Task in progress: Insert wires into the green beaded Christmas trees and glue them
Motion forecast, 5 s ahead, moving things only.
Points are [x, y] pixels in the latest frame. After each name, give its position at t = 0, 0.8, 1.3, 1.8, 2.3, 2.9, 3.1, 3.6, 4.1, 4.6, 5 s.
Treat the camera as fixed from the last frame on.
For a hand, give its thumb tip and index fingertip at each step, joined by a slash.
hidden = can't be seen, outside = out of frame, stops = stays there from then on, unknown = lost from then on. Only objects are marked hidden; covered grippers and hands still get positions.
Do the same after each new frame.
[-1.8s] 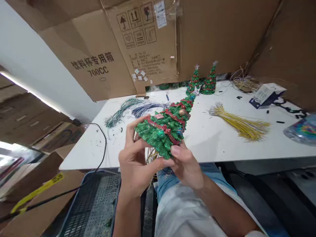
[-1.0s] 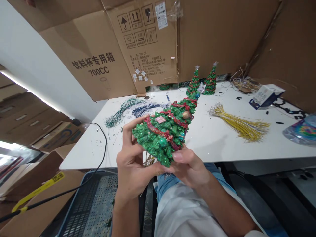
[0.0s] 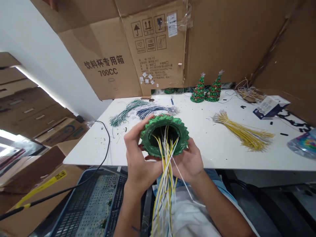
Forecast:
green Christmas tree with wires: [164, 133] [131, 126] [119, 126] [114, 125] [119, 124] [118, 123] [117, 124] [117, 124] [118, 125] [120, 124] [121, 124]
white hot glue gun: hidden [166, 138] [176, 127] [163, 139] [163, 141] [164, 138] [165, 137] [168, 136] [179, 134] [164, 142] [163, 144]
left hand: [177, 152]/[146, 119] [142, 135]/[115, 117] [131, 136]/[108, 119] [130, 136]/[119, 123] [132, 135]/[126, 123] [131, 135]/[122, 121] [130, 135]/[120, 121] [130, 135]/[121, 121] [132, 135]/[123, 120] [135, 135]/[125, 121] [135, 136]/[126, 121]

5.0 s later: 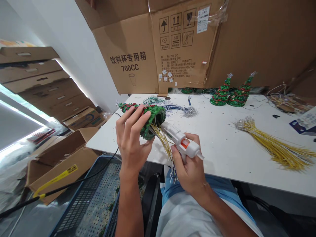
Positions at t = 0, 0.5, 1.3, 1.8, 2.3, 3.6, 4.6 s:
right hand: [175, 146]/[173, 147] [176, 145]/[173, 147] [176, 146]/[175, 148] [175, 148]/[173, 150] [176, 149]/[176, 156] [176, 149]/[174, 152] [175, 145]/[173, 151]

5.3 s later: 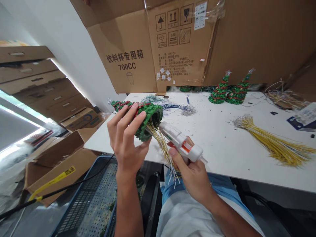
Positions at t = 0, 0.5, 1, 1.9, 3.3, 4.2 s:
white hot glue gun: [182, 144] [181, 146] [178, 148] [182, 150] [183, 150] [186, 147]
right hand: [171, 146]/[174, 151] [211, 168]/[169, 149] [210, 171]/[168, 157] [222, 177]/[177, 165] [227, 167]/[176, 162] [227, 154]/[175, 157]

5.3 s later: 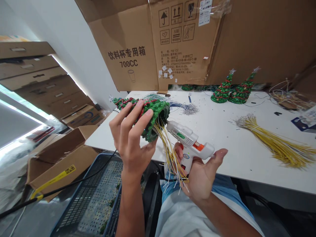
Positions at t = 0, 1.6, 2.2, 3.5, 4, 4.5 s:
white hot glue gun: [190, 144] hidden [189, 143] [190, 142] [194, 132] [196, 126]
left hand: [161, 128]/[155, 112] [159, 127]/[155, 112] [158, 128]/[157, 113] [157, 128]/[162, 113] [155, 126]/[154, 110] unknown

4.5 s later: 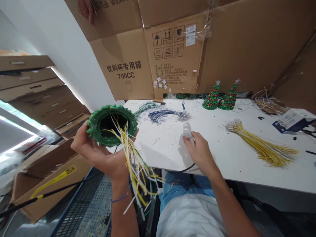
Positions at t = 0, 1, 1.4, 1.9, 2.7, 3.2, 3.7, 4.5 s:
green Christmas tree with wires: [146, 123] [152, 126] [164, 128] [163, 127] [164, 128] [164, 129] [155, 127] [167, 125]
white hot glue gun: [188, 132] [174, 144] [174, 144] [174, 144] [174, 144] [174, 144] [174, 144] hidden
right hand: [184, 137]/[185, 140] [183, 142]/[180, 143] [180, 147]/[171, 140] [180, 148]/[172, 140] [180, 149]/[171, 143] [181, 147]/[177, 149] [194, 138]/[193, 140] [180, 118]/[161, 130]

